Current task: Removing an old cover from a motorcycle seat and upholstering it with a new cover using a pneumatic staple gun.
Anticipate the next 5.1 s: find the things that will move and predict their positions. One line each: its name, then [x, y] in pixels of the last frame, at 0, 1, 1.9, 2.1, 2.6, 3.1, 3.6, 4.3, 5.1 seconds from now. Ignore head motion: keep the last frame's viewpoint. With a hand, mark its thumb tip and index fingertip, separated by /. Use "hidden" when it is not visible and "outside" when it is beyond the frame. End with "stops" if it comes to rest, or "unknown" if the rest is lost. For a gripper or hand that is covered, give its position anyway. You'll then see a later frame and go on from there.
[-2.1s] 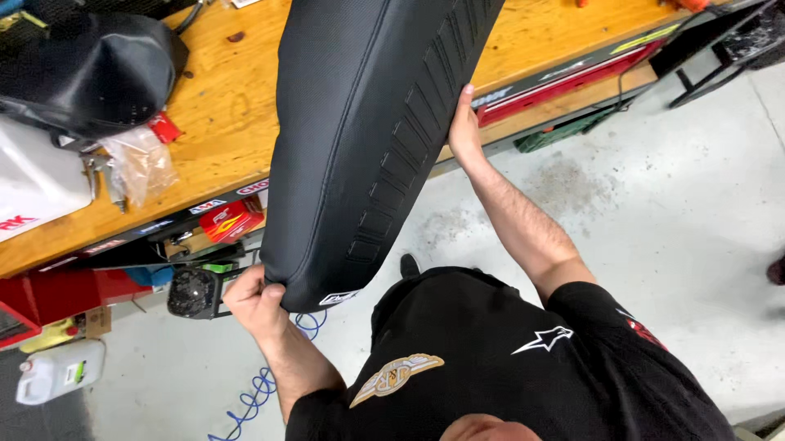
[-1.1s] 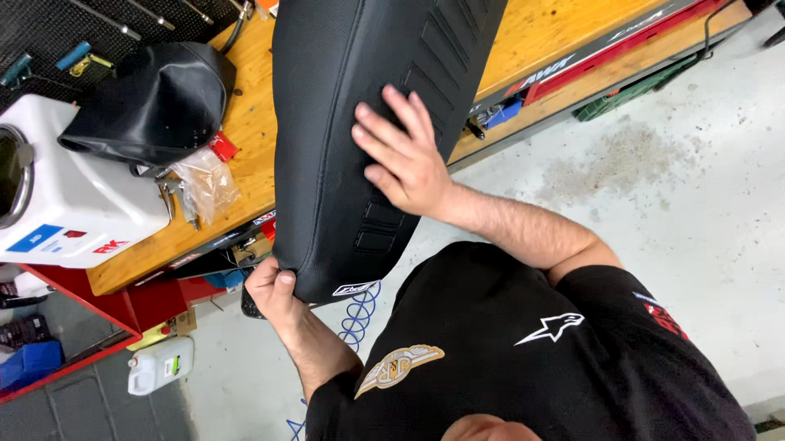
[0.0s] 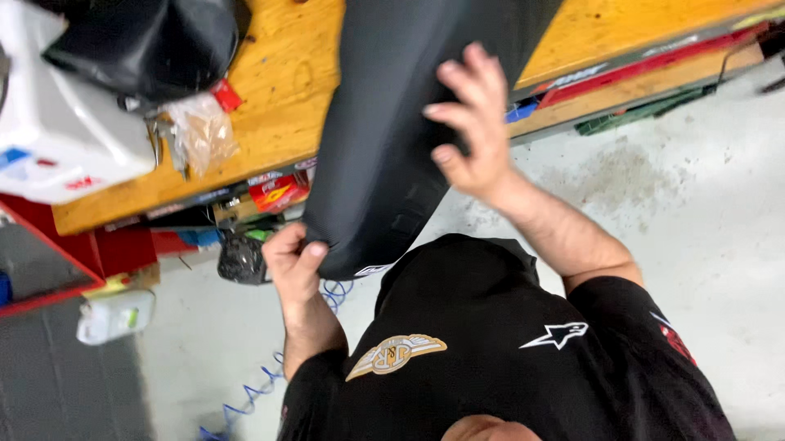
motorcycle seat with black ribbed cover: [411, 110] [429, 129] [410, 64] [392, 48] [379, 36] [369, 33] [372, 34] [371, 59] [387, 73]
left hand: [320, 243]/[313, 250] [355, 225]/[339, 214] [332, 214]/[323, 195] [324, 208]/[308, 205] [296, 181]/[298, 199] [306, 178]/[309, 211] [324, 197]/[332, 200] [327, 232]/[360, 229] [350, 243]/[378, 236]
right hand: [438, 153]/[430, 111] [431, 160]/[381, 83] [334, 195]/[333, 167] [326, 190]/[322, 163] [292, 176]/[288, 147] [307, 201]/[308, 168] [316, 212]/[334, 181] [333, 214]/[342, 193] [371, 220]/[363, 192]

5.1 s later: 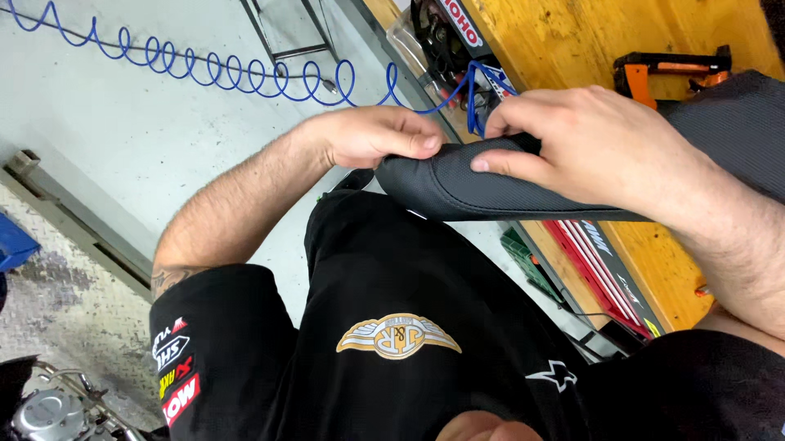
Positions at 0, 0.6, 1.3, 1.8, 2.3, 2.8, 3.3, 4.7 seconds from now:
motorcycle seat with black ribbed cover: [687, 141] [670, 122] [651, 107] [649, 126] [623, 138] [610, 139] [604, 140] [578, 162]
left hand: [436, 148]/[444, 170] [454, 145]/[448, 146] [431, 160]/[433, 170] [428, 167]/[415, 189] [423, 209]/[430, 206] [439, 221]/[423, 221] [425, 204]/[393, 228] [421, 250]/[437, 232]
right hand: [480, 167]/[499, 138] [462, 176]/[468, 142] [445, 154]/[476, 162] [437, 173]/[444, 173] [443, 215]/[454, 216] [459, 211]/[456, 202] [437, 216]/[471, 210] [454, 240]/[465, 215]

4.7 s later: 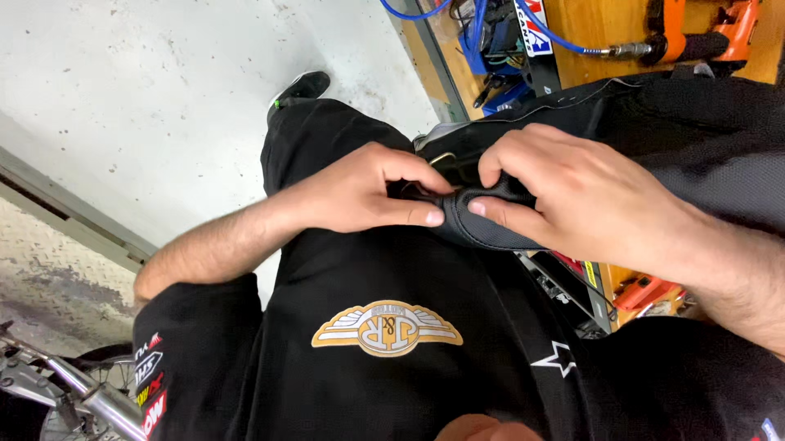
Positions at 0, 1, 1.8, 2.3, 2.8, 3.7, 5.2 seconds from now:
motorcycle seat with black ribbed cover: [656, 141] [715, 152] [739, 147] [727, 136] [713, 129] [694, 131] [674, 127]
left hand: [439, 220]/[455, 197] [481, 217]/[498, 204] [509, 192]/[500, 190] [492, 170]/[477, 182] [496, 164]/[476, 183] [472, 165]/[442, 180] [464, 172]/[442, 196]
right hand: [479, 211]/[493, 181] [496, 205]/[526, 191] [503, 178]/[544, 151] [505, 173]/[526, 151] [509, 168]/[523, 147] [487, 162]/[520, 134] [465, 232]/[484, 177]

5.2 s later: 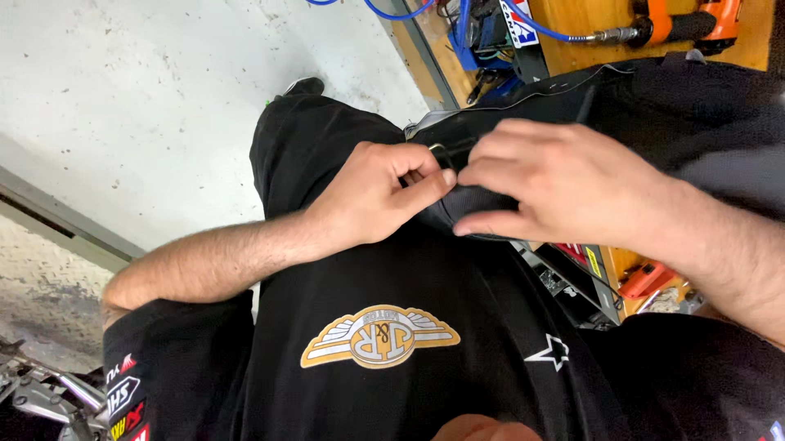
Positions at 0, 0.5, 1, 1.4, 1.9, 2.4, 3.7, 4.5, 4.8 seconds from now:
motorcycle seat with black ribbed cover: [656, 123] [628, 136] [615, 143] [653, 137] [651, 146] [600, 225] [619, 234] [576, 175] [576, 158]
left hand: [453, 176]/[433, 201] [443, 245]/[457, 215] [451, 223]/[427, 228] [467, 260]/[467, 205] [469, 210]/[449, 210] [452, 240]/[466, 216] [478, 297]/[469, 280] [458, 189]/[463, 177] [485, 144]/[486, 131]
right hand: [457, 235]/[472, 180] [476, 249]/[499, 225] [470, 245]/[507, 230] [467, 216]/[512, 213] [487, 212]/[521, 203] [502, 219]/[513, 213] [503, 305]/[513, 289] [486, 198]/[486, 197] [489, 149]/[494, 151]

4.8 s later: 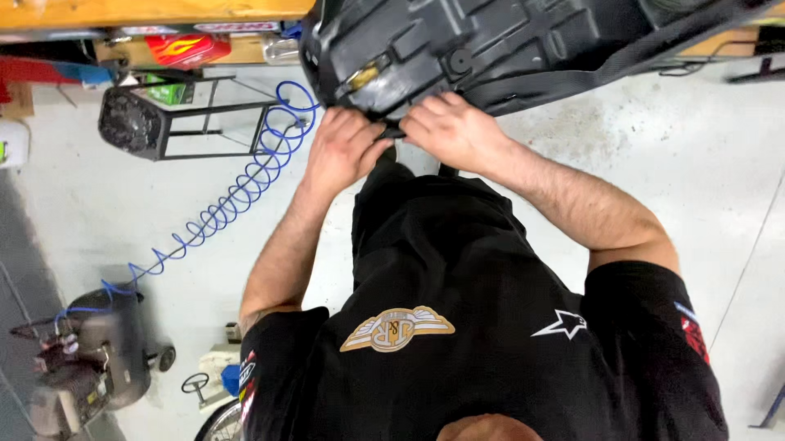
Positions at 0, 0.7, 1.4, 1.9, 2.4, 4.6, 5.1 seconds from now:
motorcycle seat with black ribbed cover: [485, 43] [395, 12] outside outside outside outside outside
blue coiled air hose: [233, 202] [233, 202] [243, 134] [223, 73] [235, 124] hidden [209, 130]
left hand: [392, 139]/[383, 129] [358, 93]/[347, 71] outside outside outside unknown
right hand: [401, 136]/[411, 128] [364, 75]/[375, 72] [365, 96]/[378, 83] [367, 72]/[375, 46] [350, 63]/[361, 15] [349, 58]/[360, 38] [347, 35]/[355, 36]

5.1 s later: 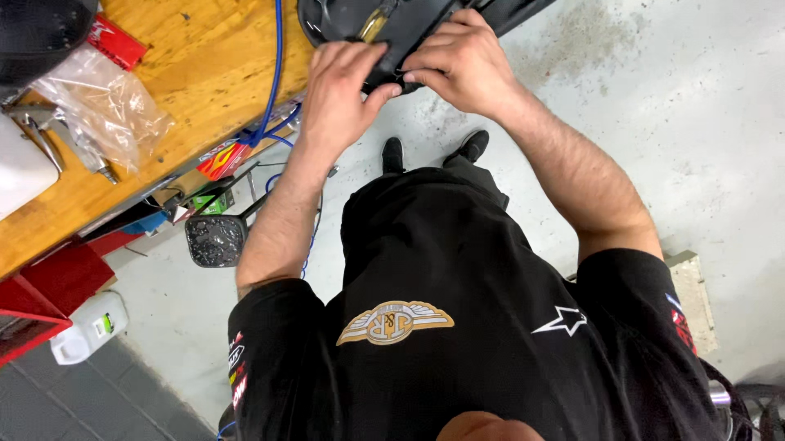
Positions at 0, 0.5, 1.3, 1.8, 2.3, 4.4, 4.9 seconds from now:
motorcycle seat with black ribbed cover: [411, 22] [396, 9] outside outside [357, 5] outside outside
left hand: [404, 91]/[383, 49] [412, 79]/[401, 73] [362, 8]/outside [381, 42]/[372, 52] [386, 48]/[355, 57] [384, 85]/[390, 69] [397, 80]/[387, 60]
right hand: [401, 74]/[407, 71] [421, 96]/[414, 51] outside [383, 32]/[403, 27] [394, 33]/[413, 34] unknown

